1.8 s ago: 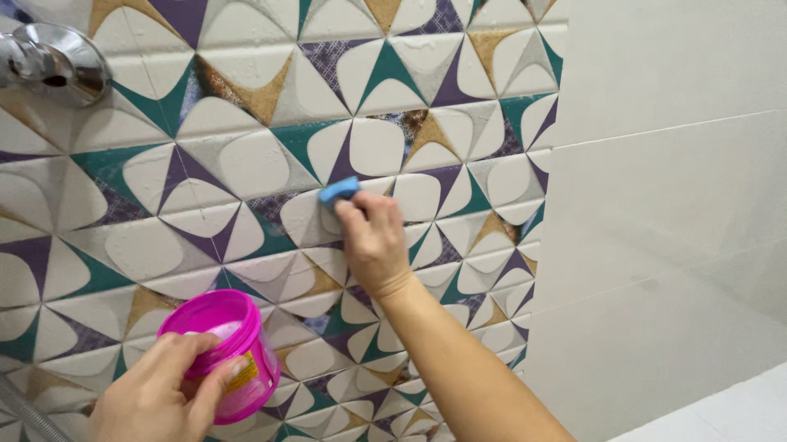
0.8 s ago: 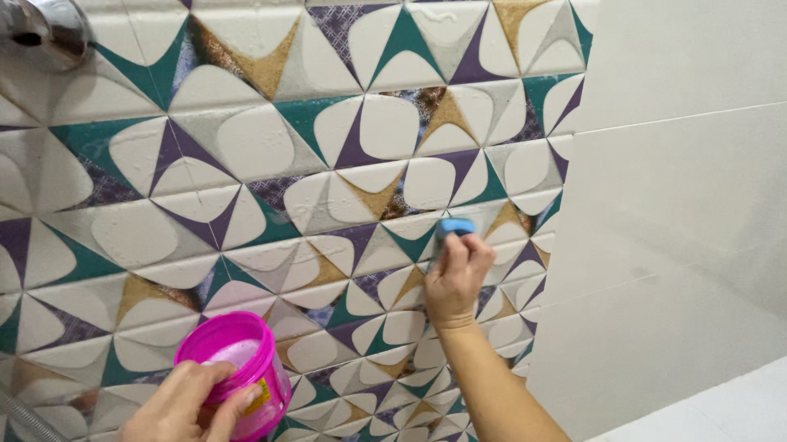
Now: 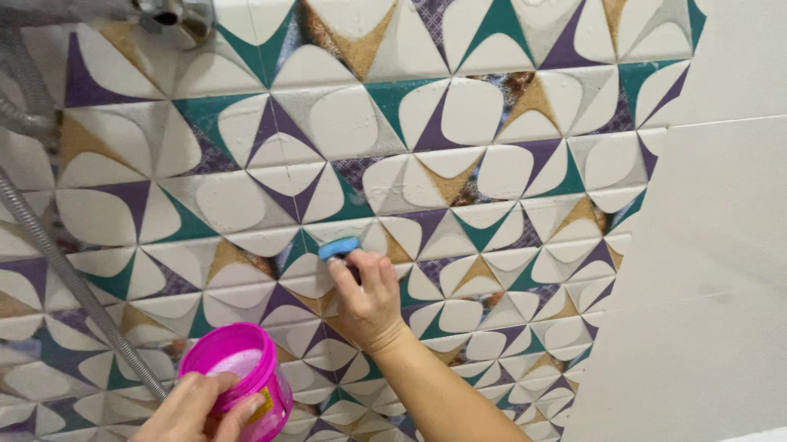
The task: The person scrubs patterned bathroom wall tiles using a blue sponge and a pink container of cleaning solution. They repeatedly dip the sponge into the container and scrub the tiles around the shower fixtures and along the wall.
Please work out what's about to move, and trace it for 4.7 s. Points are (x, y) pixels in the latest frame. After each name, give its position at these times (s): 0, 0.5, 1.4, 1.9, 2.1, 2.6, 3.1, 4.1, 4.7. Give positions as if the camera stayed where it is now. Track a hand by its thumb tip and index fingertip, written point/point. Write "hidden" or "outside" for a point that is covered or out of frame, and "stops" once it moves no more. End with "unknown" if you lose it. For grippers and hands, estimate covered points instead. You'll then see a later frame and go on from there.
pink plastic container: (239, 381) (179, 414) outside (169, 432) (179, 433) outside (190, 421) (173, 418) (166, 434)
blue sponge: (339, 249) (204, 279) (113, 299) (198, 315) (183, 357) (191, 350) (199, 344) (215, 248) (147, 304)
left hand: (259, 398)/(233, 378) (198, 431)/(172, 412) outside/(130, 431) outside/(174, 421) outside/(188, 423) outside/(208, 437) (210, 426)/(190, 407) (195, 423)/(170, 405) (191, 440)/(167, 418)
right hand: (339, 279)/(333, 258) (214, 310)/(199, 292) (135, 334)/(117, 314) (228, 341)/(204, 330) (211, 359)/(181, 348) outside (208, 332)/(196, 317) (241, 284)/(207, 259) (172, 345)/(152, 328)

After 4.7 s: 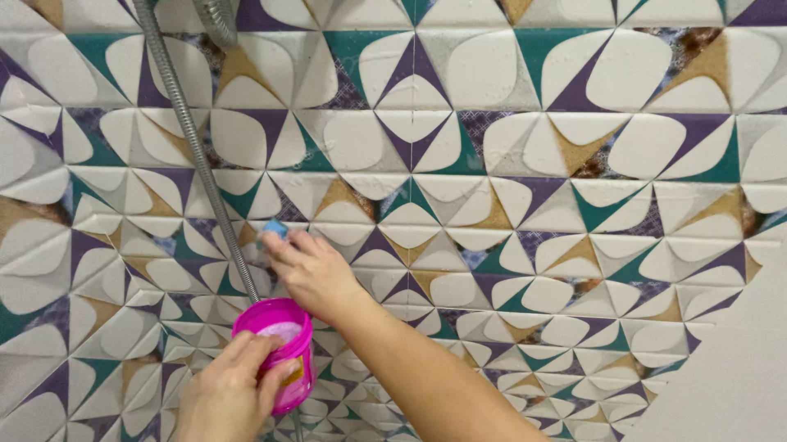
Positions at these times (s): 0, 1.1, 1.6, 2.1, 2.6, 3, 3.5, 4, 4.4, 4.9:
pink plastic container: (275, 351) (282, 373) (312, 366) (311, 368) (333, 363) (362, 355) (393, 349) (423, 339) (432, 339) (465, 335)
blue sponge: (273, 232) (302, 273) (427, 266) (342, 260) (459, 240) (417, 240) (527, 256) (642, 268) (545, 255) (649, 263)
left hand: (295, 363)/(277, 337) (300, 394)/(286, 371) (327, 390)/(316, 363) (329, 396)/(316, 369) (345, 393)/(337, 362) (378, 385)/(365, 354) (408, 378)/(395, 352) (435, 370)/(425, 342) (445, 369)/(435, 340) (475, 364)/(468, 338)
right hand: (288, 274)/(274, 255) (318, 313)/(299, 291) (435, 290)/(422, 272) (356, 291)/(334, 269) (464, 264)/(457, 245) (421, 270)/(410, 246) (527, 275)/(524, 264) (633, 281)/(644, 273) (540, 278)/(546, 260) (624, 271)/(651, 263)

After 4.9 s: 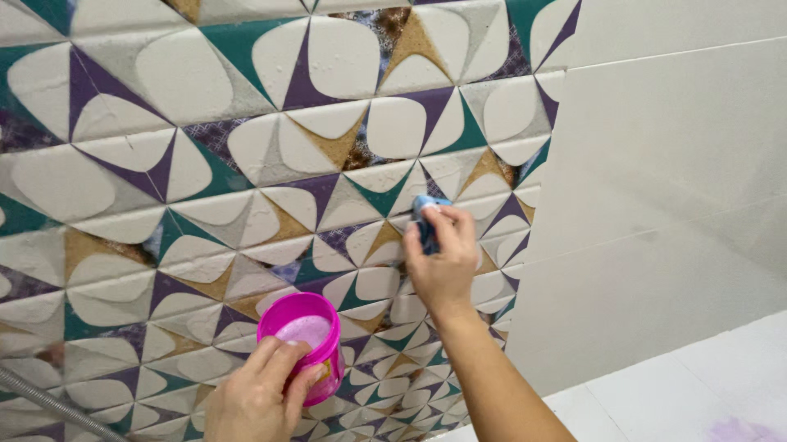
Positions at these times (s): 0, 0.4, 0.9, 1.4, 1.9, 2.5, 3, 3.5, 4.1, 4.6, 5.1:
pink plastic container: (301, 344) (308, 341) (305, 339) (298, 343) (311, 341) (315, 350) (311, 352) (300, 356) (256, 384) (205, 414) outside
blue sponge: (428, 211) (421, 216) (361, 212) (399, 170) (524, 199) (395, 240) (507, 229) (378, 265) (284, 295) (286, 299) (182, 316)
left hand: (318, 368)/(305, 345) (325, 366)/(311, 344) (322, 364)/(309, 342) (317, 365)/(299, 345) (330, 363)/(312, 344) (330, 373)/(315, 354) (325, 378)/(310, 362) (316, 379)/(301, 363) (277, 399)/(260, 388) (227, 431)/(207, 419) outside
right hand: (414, 225)/(428, 210) (408, 218)/(427, 214) (357, 237)/(356, 217) (401, 202)/(390, 183) (522, 207)/(524, 195) (401, 263)/(394, 250) (501, 235)/(505, 228) (376, 285)/(374, 271) (297, 318)/(281, 302) (300, 318)/(286, 306) (209, 341)/(180, 324)

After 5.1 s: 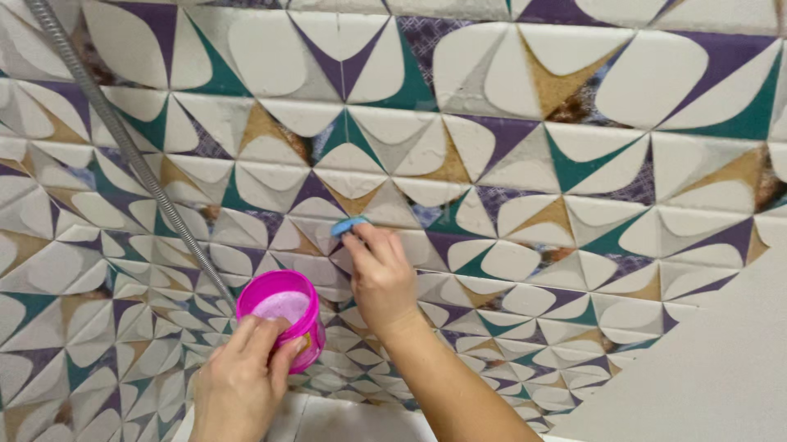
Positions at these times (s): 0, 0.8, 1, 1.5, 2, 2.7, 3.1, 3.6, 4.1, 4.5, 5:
pink plastic container: (280, 319) (215, 326) (213, 324) (207, 321) (204, 320) (233, 326) (238, 325) (238, 327) (230, 335) (233, 340) (238, 343)
blue sponge: (349, 227) (218, 221) (249, 235) (298, 240) (224, 229) (388, 238) (342, 248) (314, 264) (240, 256) (294, 284) (372, 278)
left hand: (296, 343)/(283, 326) (238, 345)/(222, 333) (233, 343)/(217, 331) (227, 341)/(212, 331) (226, 341)/(211, 334) (250, 349)/(239, 335) (254, 349)/(245, 338) (256, 350)/(245, 339) (249, 358)/(238, 347) (249, 364)/(240, 350) (251, 368)/(246, 353)
right hand: (361, 260)/(347, 234) (230, 255)/(220, 235) (260, 267)/(249, 246) (314, 266)/(298, 244) (232, 255)/(223, 236) (399, 262)/(385, 242) (356, 272)/(341, 255) (327, 289)/(312, 268) (253, 288)/(243, 267) (310, 310)/(297, 292) (385, 296)/(374, 288)

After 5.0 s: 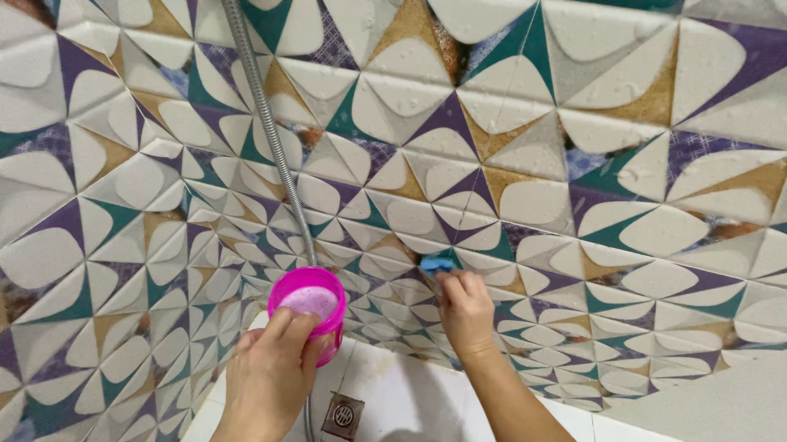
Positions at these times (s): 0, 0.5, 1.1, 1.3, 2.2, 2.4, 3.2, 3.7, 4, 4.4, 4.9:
pink plastic container: (307, 312) (310, 315) (334, 322) (347, 325) (383, 318) (385, 321) (399, 320) (405, 319) (406, 319) (415, 321) (417, 317)
blue sponge: (437, 265) (360, 245) (476, 281) (487, 265) (468, 263) (410, 294) (574, 251) (491, 222) (591, 252) (648, 265) (483, 230)
left hand: (319, 338)/(314, 323) (325, 340)/(318, 324) (345, 352)/(341, 331) (359, 354)/(352, 340) (394, 356)/(390, 338) (394, 359)/(393, 340) (409, 354)/(403, 340) (409, 355)/(409, 335) (413, 355)/(408, 342) (424, 358)/(415, 346) (425, 354)/(419, 337)
right hand: (447, 285)/(438, 276) (370, 272)/(360, 257) (476, 296)/(480, 283) (479, 286)/(492, 269) (466, 268)/(481, 245) (425, 303)/(427, 282) (590, 252)/(607, 244) (480, 258)/(478, 234) (579, 276)/(582, 264) (612, 281)/(627, 268) (484, 262)/(480, 241)

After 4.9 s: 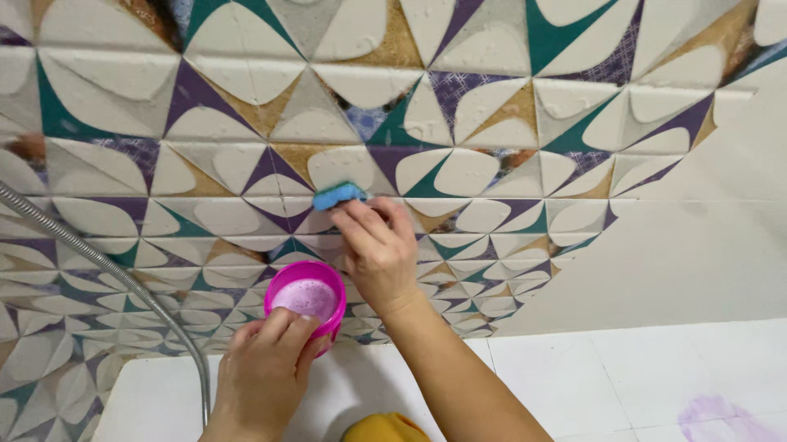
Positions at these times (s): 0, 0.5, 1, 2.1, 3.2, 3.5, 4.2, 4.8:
pink plastic container: (305, 303) (315, 301) (322, 299) (358, 297) (362, 299) (348, 297) (345, 288) (360, 287)
blue sponge: (338, 196) (503, 196) (614, 204) (577, 245) (611, 217) (589, 239) (503, 246) (583, 243)
left hand: (322, 337)/(313, 323) (332, 337)/(321, 322) (335, 338)/(326, 318) (366, 336)/(356, 313) (371, 337)/(360, 317) (359, 336)/(349, 311) (352, 322)/(343, 302) (366, 322)/(361, 302)
right hand: (350, 228)/(335, 209) (495, 215)/(497, 207) (597, 215)/(600, 208) (569, 249)/(577, 242) (597, 223)/(619, 209) (570, 249)/(591, 233) (480, 254)/(513, 238) (572, 244)/(594, 239)

